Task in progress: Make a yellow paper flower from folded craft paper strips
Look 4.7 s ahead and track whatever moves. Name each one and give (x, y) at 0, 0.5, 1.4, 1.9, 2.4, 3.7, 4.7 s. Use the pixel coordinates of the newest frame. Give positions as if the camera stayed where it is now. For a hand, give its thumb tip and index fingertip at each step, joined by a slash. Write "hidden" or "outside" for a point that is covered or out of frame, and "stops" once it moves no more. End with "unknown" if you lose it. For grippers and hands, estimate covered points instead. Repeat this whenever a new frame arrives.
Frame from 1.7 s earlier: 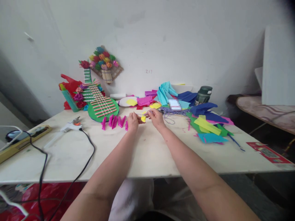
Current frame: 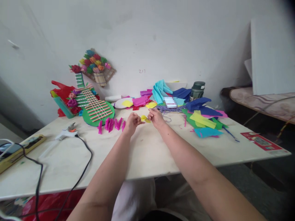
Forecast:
folded yellow paper bundle: (145, 118) (145, 121) (145, 121) (145, 124) (145, 125) (145, 128) (143, 126)
left hand: (138, 116)/(137, 116) (146, 122)/(143, 122) (145, 122)/(145, 125) (144, 125)/(143, 128) (142, 124)/(141, 127) (142, 125)/(141, 128) (141, 123)/(139, 126)
right hand: (149, 108)/(151, 111) (148, 110)/(149, 111) (146, 112)/(147, 113) (144, 115)/(145, 118) (143, 118)/(144, 119) (144, 120)/(146, 120) (144, 121)/(144, 124)

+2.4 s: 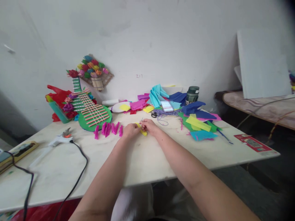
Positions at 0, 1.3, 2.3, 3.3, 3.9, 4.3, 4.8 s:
left hand: (139, 128)/(138, 131) (139, 129)/(138, 132) (138, 128)/(136, 130) (140, 127)/(137, 129) (141, 125)/(138, 128) (133, 120)/(134, 119) (139, 123)/(138, 125)
right hand: (140, 122)/(141, 123) (141, 124)/(143, 124) (141, 126)/(141, 128) (141, 122)/(142, 125) (139, 130)/(140, 129) (138, 127)/(141, 128) (138, 127)/(140, 129)

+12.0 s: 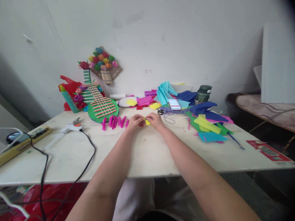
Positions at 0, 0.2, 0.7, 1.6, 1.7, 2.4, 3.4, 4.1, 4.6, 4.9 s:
left hand: (144, 118)/(143, 118) (144, 119)/(144, 118) (146, 119)/(145, 120) (144, 118)/(145, 118) (144, 119)/(144, 118) (131, 116)/(129, 112) (146, 119)/(146, 120) (143, 117)/(141, 118) (142, 115)/(145, 120) (145, 117)/(144, 123)

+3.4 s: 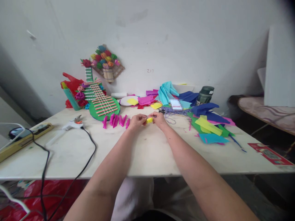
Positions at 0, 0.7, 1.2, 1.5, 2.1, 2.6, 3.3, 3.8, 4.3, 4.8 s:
folded yellow paper bundle: (149, 120) (148, 117) (149, 119) (149, 122) (149, 119) (149, 120) (147, 117) (148, 117) (149, 114) (146, 114)
left hand: (147, 118)/(147, 119) (144, 116)/(142, 117) (143, 114)/(146, 119) (147, 116)/(145, 122) (146, 119)/(147, 121) (146, 119)/(146, 121) (145, 118)/(143, 120) (148, 117)/(147, 120) unknown

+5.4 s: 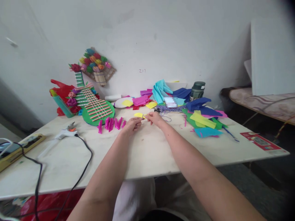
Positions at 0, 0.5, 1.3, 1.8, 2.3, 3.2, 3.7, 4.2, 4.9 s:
short purple string: (143, 117) (142, 116) (140, 116) (137, 115) (137, 114) (142, 116) stops
black-handled scissors: (157, 110) (157, 110) (155, 111) (154, 116) (152, 116) (149, 112) stops
left hand: (143, 119)/(143, 121) (143, 117)/(143, 119) (141, 116)/(141, 118) (138, 115)/(138, 117) (137, 115)/(137, 118) (142, 118)/(142, 119) (141, 117)/(141, 121) (142, 118)/(141, 121) (143, 120)/(144, 122)
right hand: (144, 116)/(147, 119) (145, 114)/(149, 118) (151, 117)/(150, 116) (158, 115)/(158, 114) (156, 118)/(155, 118) (145, 116)/(147, 112) stops

